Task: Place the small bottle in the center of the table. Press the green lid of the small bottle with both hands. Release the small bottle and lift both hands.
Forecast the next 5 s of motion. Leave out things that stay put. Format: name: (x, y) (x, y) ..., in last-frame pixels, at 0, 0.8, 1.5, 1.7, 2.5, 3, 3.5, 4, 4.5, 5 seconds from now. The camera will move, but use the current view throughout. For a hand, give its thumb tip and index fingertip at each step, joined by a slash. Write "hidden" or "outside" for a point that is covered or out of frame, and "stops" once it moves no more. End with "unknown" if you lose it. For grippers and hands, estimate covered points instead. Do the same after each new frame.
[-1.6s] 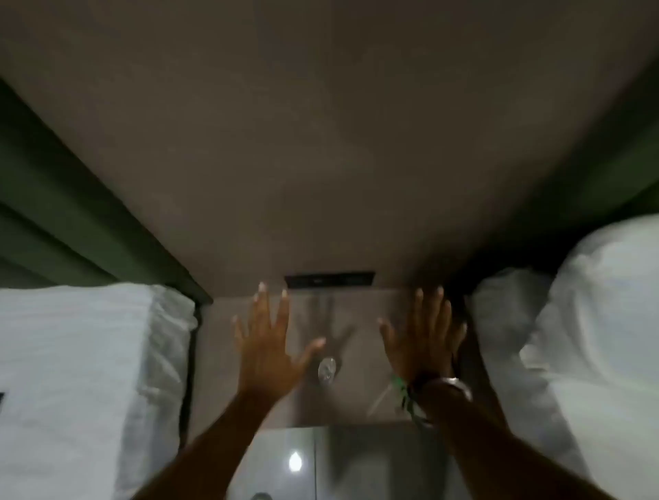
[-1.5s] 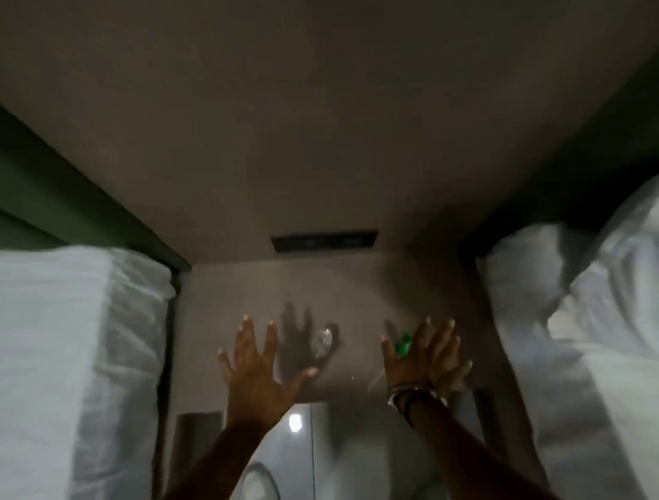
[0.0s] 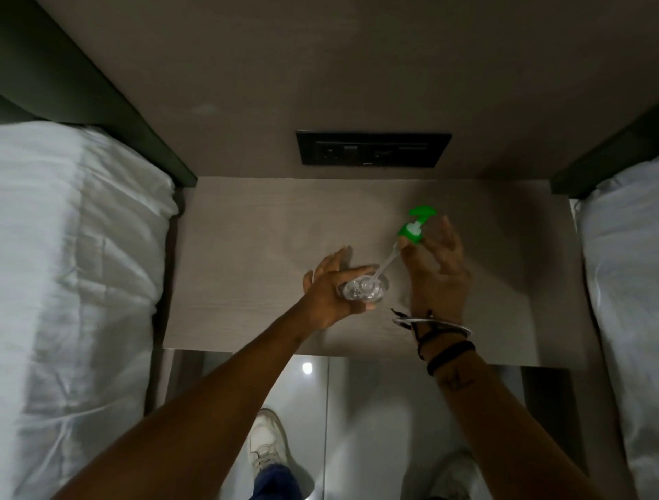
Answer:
green pump lid with tube: (414, 227) (369, 282) (375, 279) (375, 283) (370, 278) (377, 277) (378, 281) (373, 280) (374, 276) (375, 288)
left hand: (372, 311)/(375, 266) (372, 306)/(373, 269) (371, 306)/(375, 266) (367, 304)/(372, 264) (368, 305)/(365, 280) (373, 300)/(372, 266) (374, 304)/(372, 269) (375, 301)/(372, 268) (371, 298)/(369, 265) (362, 296)/(340, 223)
right hand: (400, 240)/(412, 228) (363, 296)/(370, 264) (359, 297)/(369, 266) (347, 304)/(366, 263) (357, 299)/(369, 264) (348, 294)/(380, 259) (360, 295)/(372, 269) (362, 289)/(379, 277) (357, 281)/(380, 289) (376, 269)/(414, 266)

